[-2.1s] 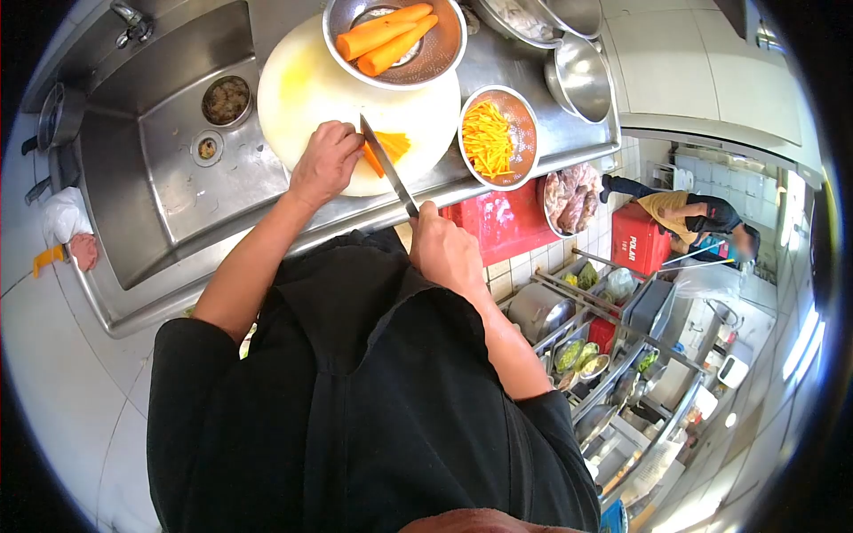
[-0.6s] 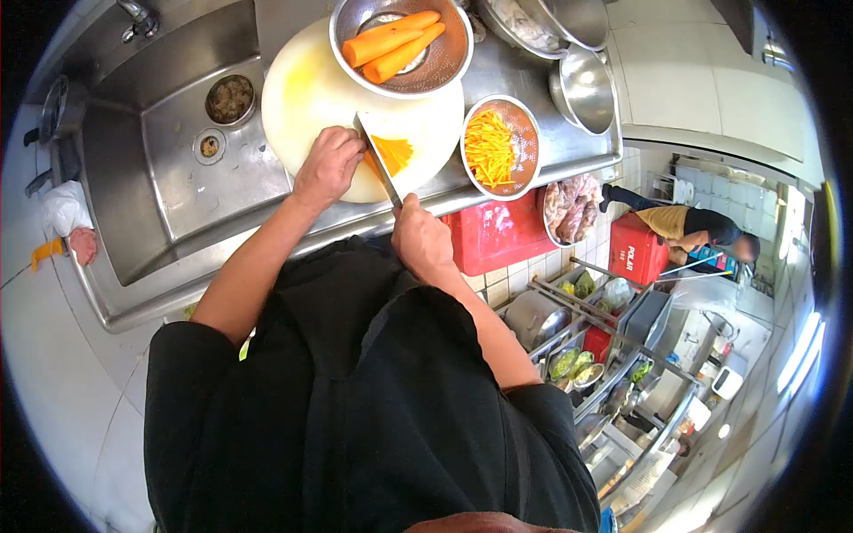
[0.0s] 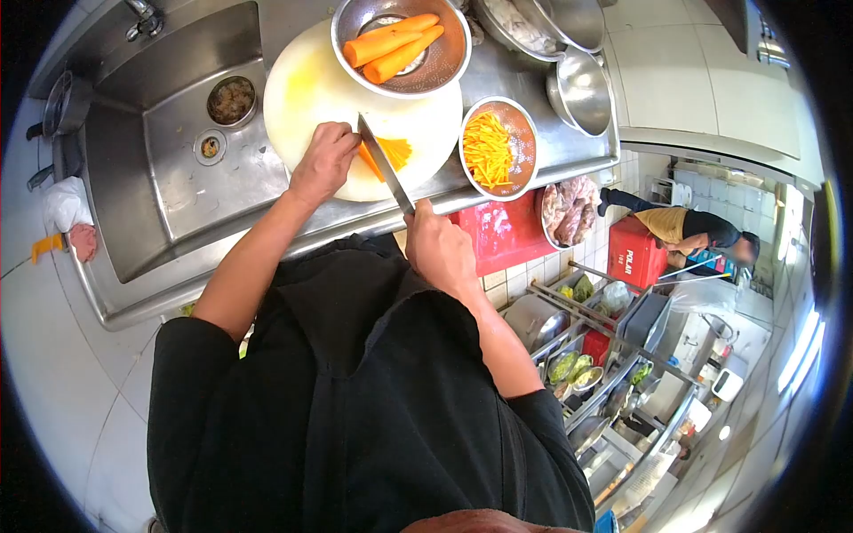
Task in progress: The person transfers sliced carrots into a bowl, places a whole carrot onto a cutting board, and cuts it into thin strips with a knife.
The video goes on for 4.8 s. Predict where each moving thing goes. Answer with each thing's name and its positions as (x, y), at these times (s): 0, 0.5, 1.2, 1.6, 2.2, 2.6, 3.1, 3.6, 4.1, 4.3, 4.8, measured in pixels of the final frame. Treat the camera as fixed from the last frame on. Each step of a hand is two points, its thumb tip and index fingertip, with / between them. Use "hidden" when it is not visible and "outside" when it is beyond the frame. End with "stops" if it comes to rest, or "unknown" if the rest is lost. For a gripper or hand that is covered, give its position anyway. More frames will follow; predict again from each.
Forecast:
cleaver with wooden handle: (389, 173) (383, 168) (384, 175) (385, 167) (380, 169) (385, 167) (382, 170) (372, 165) (380, 171) (446, 190) (442, 147)
carrot chunk: (368, 159) (365, 154) (362, 157) (363, 155) (359, 148) (359, 149) (358, 148) (243, 261) hidden hidden hidden
left hand: (355, 152)/(358, 140) (355, 149)/(353, 143) (352, 148)/(353, 140) (352, 149)/(352, 142) (351, 148)/(350, 141) (351, 147)/(350, 142) (356, 151)/(356, 142) (244, 261)/(244, 254) (248, 252)/(233, 250) (312, 192)/(301, 192) (387, 182)/(384, 136)
right hand: (411, 220)/(423, 222) (399, 209)/(410, 214) (402, 216)/(413, 219) (403, 209)/(415, 213) (396, 209)/(408, 215) (406, 212)/(417, 217) (398, 206)/(410, 208) (402, 220)/(404, 214) (409, 227)/(410, 220) (452, 233)/(459, 232) (445, 191)/(460, 176)

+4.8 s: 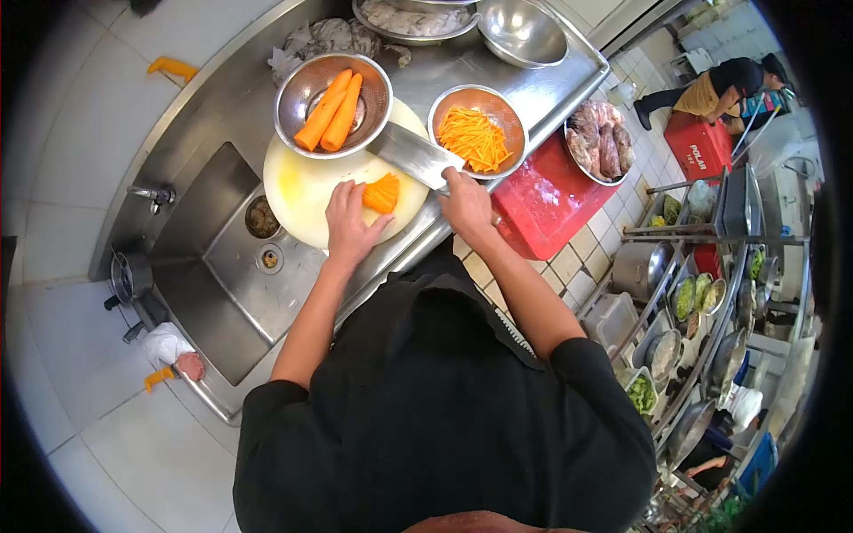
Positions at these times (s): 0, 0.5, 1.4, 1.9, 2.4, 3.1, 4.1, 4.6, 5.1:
cleaver with wooden handle: (426, 163) (406, 153) (424, 166) stops
left hand: (388, 217)/(363, 185) (401, 204)/(384, 173) (397, 198)/(381, 171) (396, 203)/(378, 171) (399, 203)/(380, 170) (399, 203)/(382, 172) (401, 209)/(387, 175) (400, 211)/(380, 175) (395, 212)/(376, 177)
right hand: (444, 197)/(448, 177) (423, 193)/(420, 173) (473, 246)/(472, 235) (451, 299)/(455, 305) (478, 361)/(479, 358) (488, 375)/(487, 375) (576, 369)/(574, 369) (421, 196)/(419, 183) (401, 200)/(393, 189)

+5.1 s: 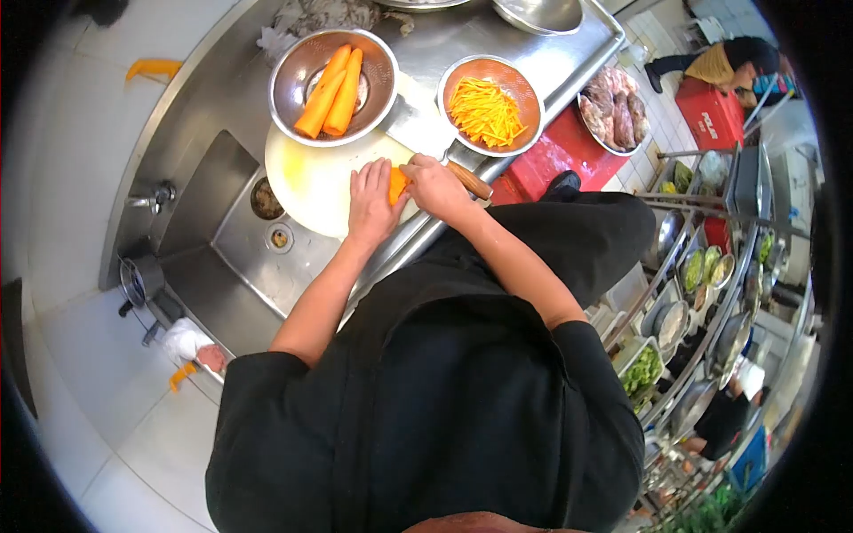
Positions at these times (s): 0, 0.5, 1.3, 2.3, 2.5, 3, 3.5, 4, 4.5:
cleaver with wooden handle: (429, 144) (429, 144) (429, 144) (429, 144) (429, 144) (429, 144) (431, 139) (450, 179) (438, 190)
left hand: (407, 196)/(385, 160) (378, 220)/(364, 193) (408, 195)/(394, 164) (358, 210)/(354, 190) (353, 215)/(352, 199) (348, 213)/(348, 199) (356, 216)/(354, 205) (393, 207)/(387, 195) (400, 202)/(397, 196)
right hand: (412, 184)/(404, 172) (412, 190)/(404, 169) (414, 189)/(407, 176) (513, 148)/(524, 150) (531, 131)/(540, 126) (532, 124)/(549, 107) (462, 176)/(463, 160) (493, 234)/(504, 230) (479, 236)/(474, 211)

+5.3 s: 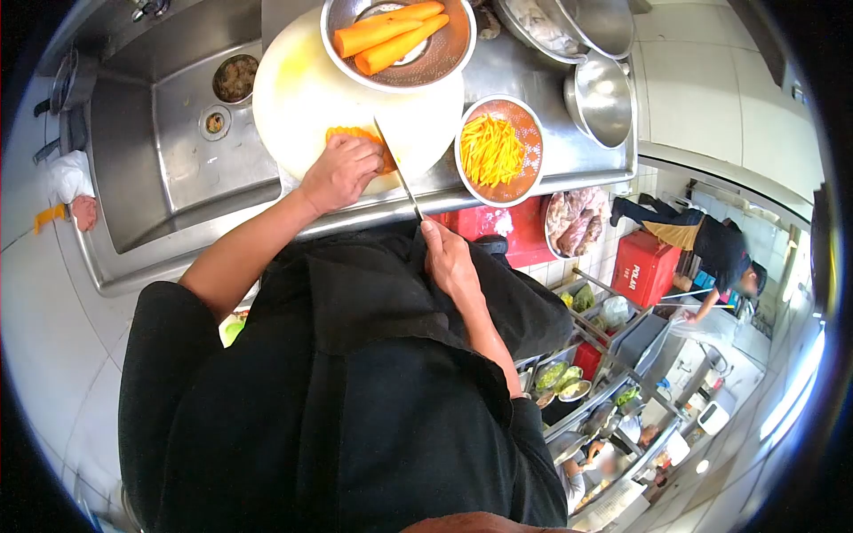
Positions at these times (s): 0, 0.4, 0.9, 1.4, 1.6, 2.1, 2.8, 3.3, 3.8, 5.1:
left hand: (376, 175)/(376, 170) (375, 173)/(376, 168) (377, 176)/(381, 168) (362, 175)/(364, 166) (364, 175)/(368, 164) (364, 175)/(369, 163) (363, 175)/(368, 164) (354, 166)/(363, 153) (330, 161)/(338, 151) (347, 176)/(360, 160)
right hand: (429, 224)/(423, 220) (424, 222)/(421, 219) (418, 223)/(416, 221) (417, 216)/(411, 216) (427, 223)/(419, 228) (415, 219)/(411, 219) (413, 222)/(408, 230) (409, 216)/(399, 228) (409, 213)/(402, 229) (403, 228)/(415, 236)

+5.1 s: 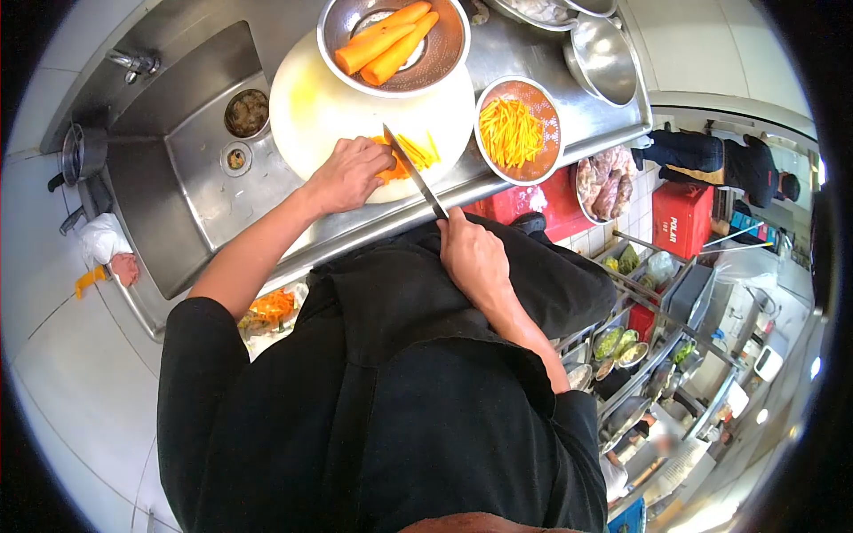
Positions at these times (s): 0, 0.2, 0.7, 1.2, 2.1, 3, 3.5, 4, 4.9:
cleaver with wooden handle: (420, 179) (417, 178) (407, 165) (409, 168) (406, 162) (406, 173) (398, 166) (400, 164) (405, 172)
right hand: (443, 224)/(456, 229) (437, 221)/(449, 225) (428, 207)/(439, 213) (429, 210)/(441, 217) (426, 205)/(436, 208) (435, 221)/(438, 221) (419, 210)/(430, 211) (418, 205)/(432, 206) (428, 201)/(425, 214)

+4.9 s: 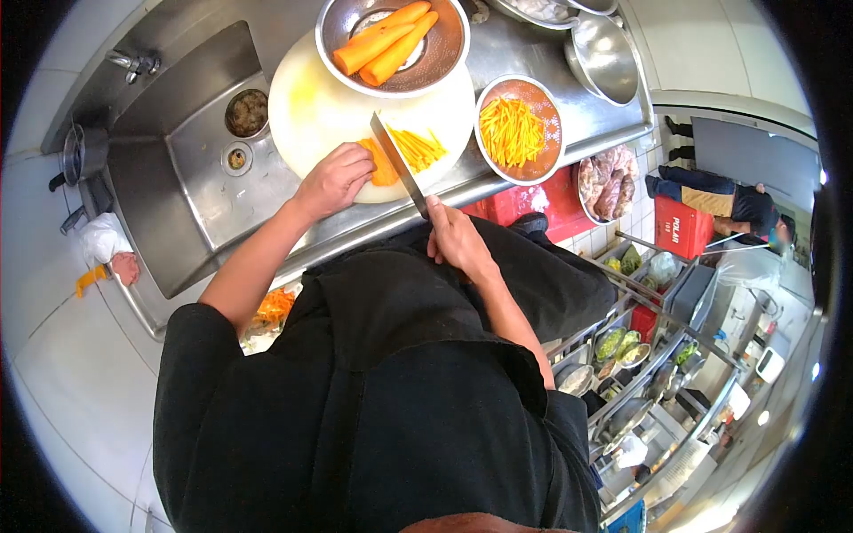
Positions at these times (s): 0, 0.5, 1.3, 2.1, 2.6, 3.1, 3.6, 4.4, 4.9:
right hand: (426, 200)/(424, 213) (433, 212)/(430, 220) (426, 209)/(423, 219) (430, 196)/(431, 215) (438, 216)/(436, 225) (424, 210)/(424, 216) (419, 203)/(421, 214) stops

